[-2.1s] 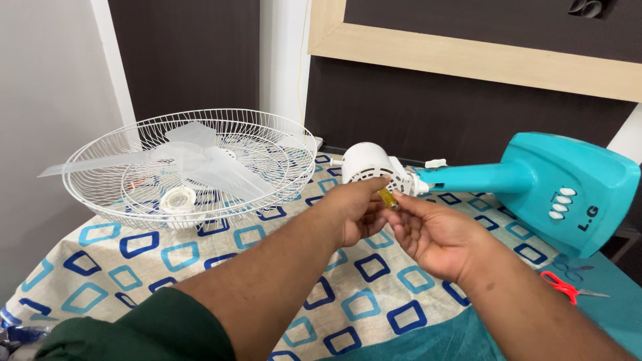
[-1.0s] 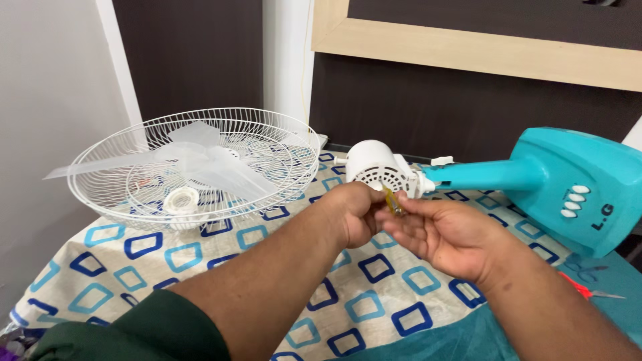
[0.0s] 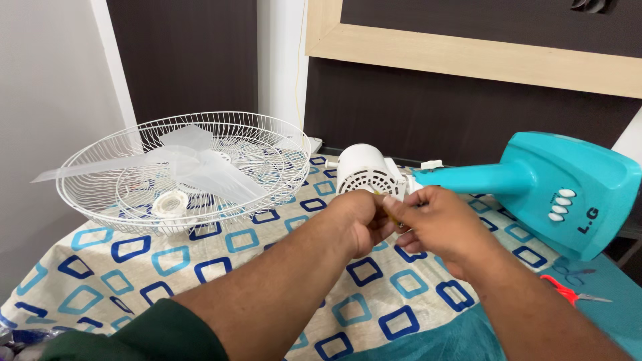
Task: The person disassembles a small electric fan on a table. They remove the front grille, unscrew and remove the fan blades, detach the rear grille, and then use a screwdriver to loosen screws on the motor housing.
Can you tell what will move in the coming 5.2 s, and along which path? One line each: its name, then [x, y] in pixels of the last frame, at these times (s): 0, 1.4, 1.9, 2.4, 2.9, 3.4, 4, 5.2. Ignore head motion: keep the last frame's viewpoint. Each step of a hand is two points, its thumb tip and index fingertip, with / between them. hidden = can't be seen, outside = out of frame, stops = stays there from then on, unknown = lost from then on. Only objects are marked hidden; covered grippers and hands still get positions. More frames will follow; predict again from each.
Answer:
yellow-handled screwdriver: [384, 202] [393, 200] [399, 201] [403, 203] [406, 195] [410, 195] [399, 156] [406, 156]
left hand: [384, 193]/[394, 201] [388, 193]/[399, 198] [392, 187]/[402, 193] [394, 185]/[397, 198] [385, 206]/[382, 220] [388, 209]/[392, 223] stops
right hand: [390, 201]/[403, 215] [394, 207]/[402, 206] [392, 205]/[411, 183] [392, 211]/[408, 187] [416, 203]/[412, 189] [400, 194]/[409, 188] [388, 145]/[407, 143] [398, 145]/[414, 147]

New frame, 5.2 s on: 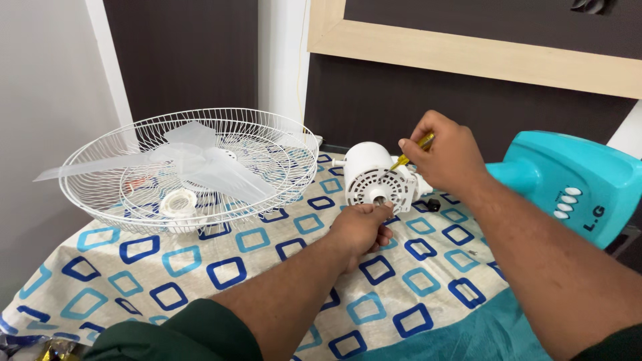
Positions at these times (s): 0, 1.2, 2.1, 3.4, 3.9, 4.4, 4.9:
yellow-handled screwdriver: [410, 153] [381, 145] [408, 234] [397, 210] [394, 203] [396, 203] [400, 204]
left hand: [391, 206]/[395, 222] [392, 209]/[393, 226] [386, 199]/[377, 215] [389, 187]/[386, 198] [395, 186]/[395, 198] [397, 188]/[397, 199] [389, 187]/[397, 199]
right hand: [402, 142]/[418, 144] [373, 141]/[378, 128] [404, 229]/[399, 240] [395, 195]/[391, 216] [395, 210]/[401, 216] [395, 209]/[410, 199] [412, 196]/[398, 209]

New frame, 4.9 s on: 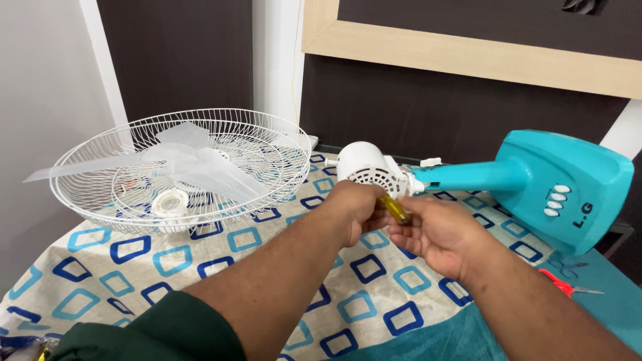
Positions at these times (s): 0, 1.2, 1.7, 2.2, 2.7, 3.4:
yellow-handled screwdriver: [392, 207] [403, 199] [397, 179] [402, 180] [375, 248] [356, 245]
left hand: [381, 189]/[389, 201] [382, 206]/[386, 223] [383, 204]/[385, 221] [378, 203]/[384, 227] [353, 211]/[363, 218] [354, 220]/[358, 222]
right hand: [404, 198]/[390, 212] [398, 201]/[399, 194] [400, 180]/[401, 178] [400, 185]/[401, 178] [378, 246]/[364, 244] [355, 234]/[341, 243]

